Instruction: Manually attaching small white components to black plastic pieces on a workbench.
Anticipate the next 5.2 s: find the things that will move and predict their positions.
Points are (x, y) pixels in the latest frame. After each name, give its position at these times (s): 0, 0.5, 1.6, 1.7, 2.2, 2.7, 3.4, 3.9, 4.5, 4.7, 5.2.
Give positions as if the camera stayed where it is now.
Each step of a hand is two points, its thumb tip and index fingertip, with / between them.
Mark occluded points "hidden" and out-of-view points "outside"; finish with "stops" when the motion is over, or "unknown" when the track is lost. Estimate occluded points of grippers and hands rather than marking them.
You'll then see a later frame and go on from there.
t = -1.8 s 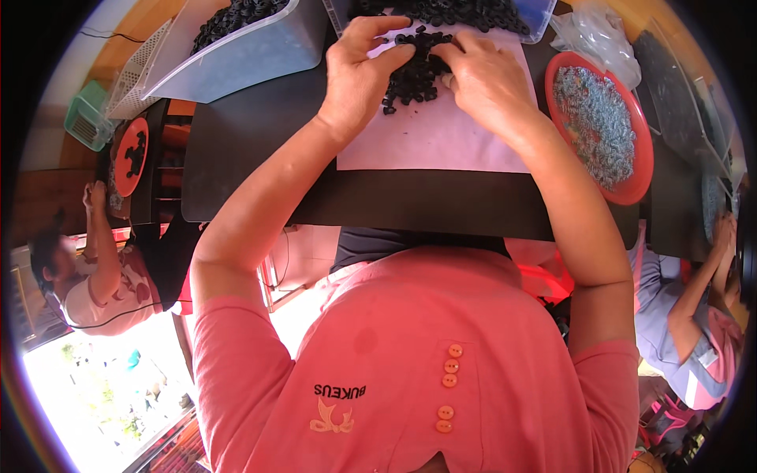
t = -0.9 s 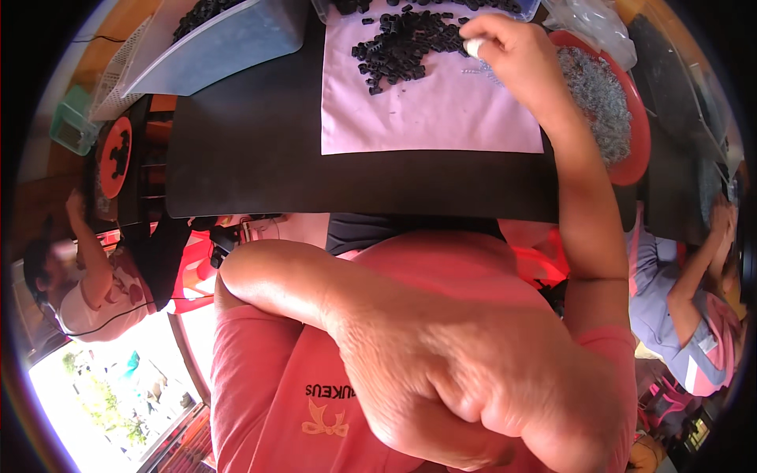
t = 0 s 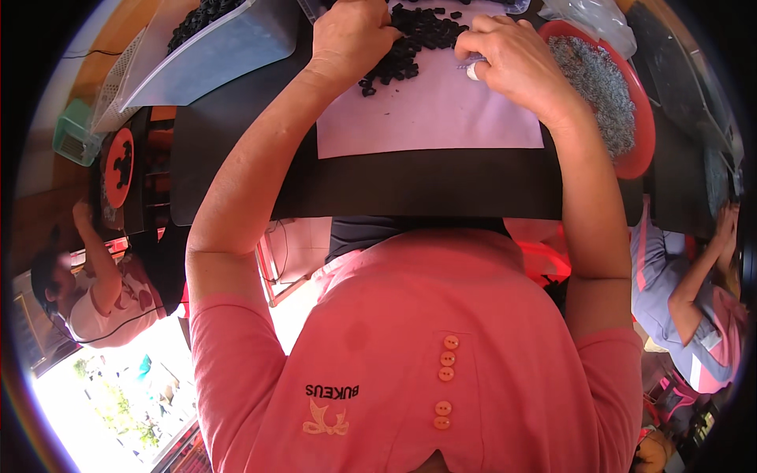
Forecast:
left hand: (395, 31)/(379, 27) (393, 27)/(390, 32) (404, 49)/(405, 47) (404, 48)/(406, 46) (419, 51)/(421, 44) (426, 61)/(420, 58) (422, 66)/(418, 62) (420, 60)/(419, 57) (400, 41)/(403, 44) (406, 44)/(409, 47) (396, 36)/(399, 41)
right hand: (484, 63)/(473, 56) (472, 58)/(465, 57) (458, 55)/(449, 53) (460, 55)/(450, 50) (468, 63)/(456, 61) (459, 61)/(446, 56) (451, 62)/(443, 57) (431, 45)/(417, 39) (504, 23)/(502, 18) (478, 43)/(469, 35) (464, 49)/(463, 41)

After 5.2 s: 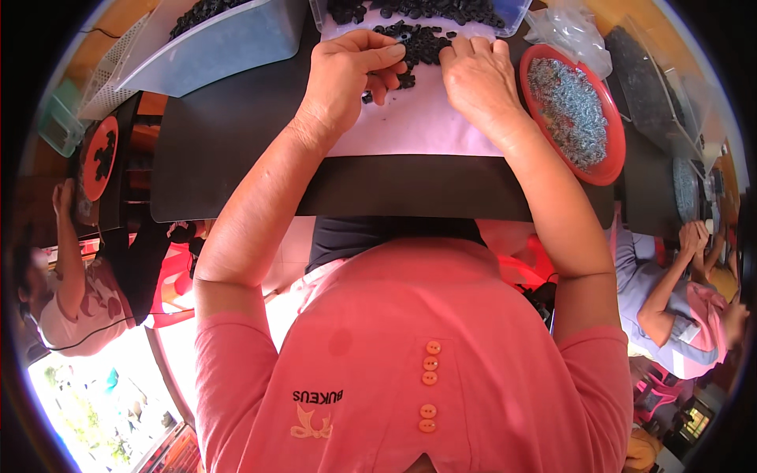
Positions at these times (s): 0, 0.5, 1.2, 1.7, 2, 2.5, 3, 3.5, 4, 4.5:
small black plastic piece: hidden hidden (412, 22) (428, 31) (426, 32) (429, 35) (431, 41) stops
left hand: (399, 48)/(399, 53) outside (404, 17)/(405, 22) (424, 35)/(423, 34) (423, 36)/(423, 36) (427, 42)/(428, 43) (427, 47)/(426, 47) (428, 47)/(428, 47) stops
right hand: (454, 67)/(453, 60) (376, 52)/(371, 45) (434, 32)/(430, 29) (444, 21)/(435, 26) (438, 24)/(429, 23) (441, 36)/(430, 24) (447, 40)/(431, 27) (448, 36)/(425, 21) (453, 37)/(432, 22) (449, 39)/(435, 21)

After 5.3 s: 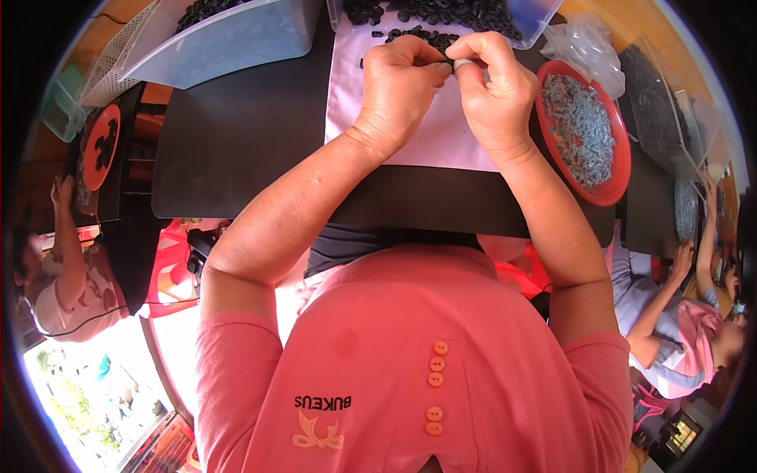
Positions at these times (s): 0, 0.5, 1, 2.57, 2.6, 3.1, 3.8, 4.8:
left hand: (447, 71)/(443, 68) (448, 63)/(446, 63) (438, 51)/(438, 52) (449, 62)/(446, 60) (450, 62)/(446, 60) (448, 61)/(445, 63) (446, 65)/(444, 61) (447, 70)/(444, 68)
right hand: (472, 64)/(459, 51) (471, 60)/(465, 40) (454, 67)/(443, 32) (475, 52)/(466, 29) (475, 52)/(465, 29) (467, 54)/(458, 36) stops

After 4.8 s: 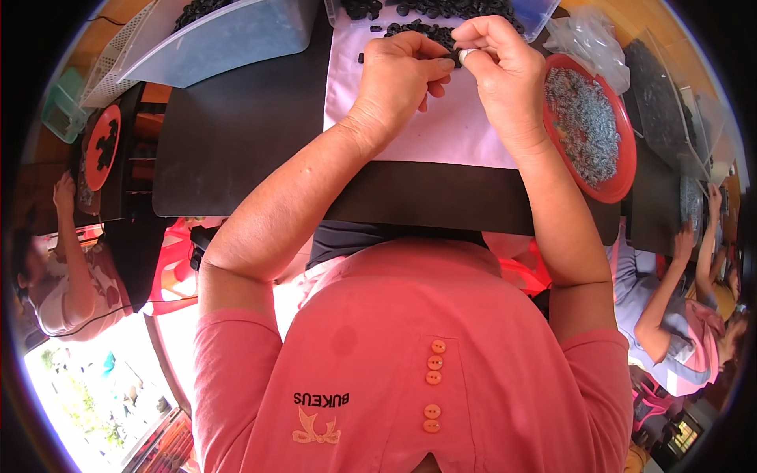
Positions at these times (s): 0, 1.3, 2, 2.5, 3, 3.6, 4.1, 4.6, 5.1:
small black plastic piece: hidden hidden hidden (444, 44) (457, 48) (462, 54) (460, 54) (452, 55) (452, 52)
left hand: (449, 64)/(446, 62) (447, 64)/(442, 62) (449, 58)/(445, 56) (440, 49)/(439, 48) (450, 51)/(449, 51) (453, 54)/(454, 52) (456, 58)/(453, 56) (449, 58)/(446, 55) (446, 57)/(445, 55)
right hand: (472, 51)/(460, 34) (463, 52)/(461, 44) (463, 51)/(455, 39) (462, 52)/(451, 18) (480, 43)/(479, 24) (484, 45)/(479, 33) (483, 43)/(474, 30) (475, 46)/(476, 21) (469, 48)/(446, 26)

